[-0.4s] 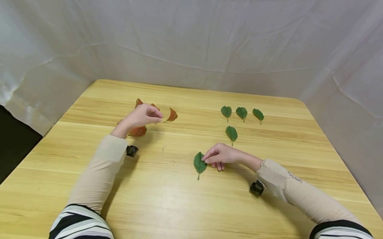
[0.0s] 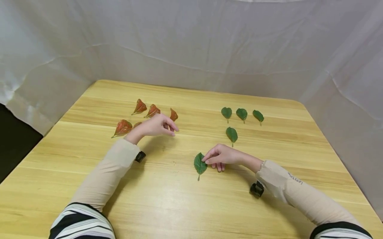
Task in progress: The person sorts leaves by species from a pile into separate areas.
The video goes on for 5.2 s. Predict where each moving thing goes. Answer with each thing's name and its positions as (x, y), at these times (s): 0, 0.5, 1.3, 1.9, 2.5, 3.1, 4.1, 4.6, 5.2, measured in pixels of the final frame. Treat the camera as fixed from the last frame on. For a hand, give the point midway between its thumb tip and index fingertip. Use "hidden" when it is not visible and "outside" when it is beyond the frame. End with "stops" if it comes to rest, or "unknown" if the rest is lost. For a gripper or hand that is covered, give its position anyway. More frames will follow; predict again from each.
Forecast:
large green leaf: (200, 164) (200, 164) (200, 164) (200, 164) (201, 164) (203, 163) (214, 155) (226, 154) (242, 146)
left hand: (177, 133) (187, 146) (187, 152) stops
right hand: (205, 163) (205, 163) (206, 159) (202, 155) (201, 158) (209, 161) (222, 151) (231, 149) (245, 140)

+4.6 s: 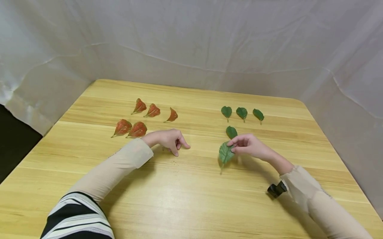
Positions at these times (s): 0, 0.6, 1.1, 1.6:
large green leaf: (226, 153) (242, 145) (247, 138) (248, 136)
right hand: (231, 149) (245, 139) (251, 132) (252, 130)

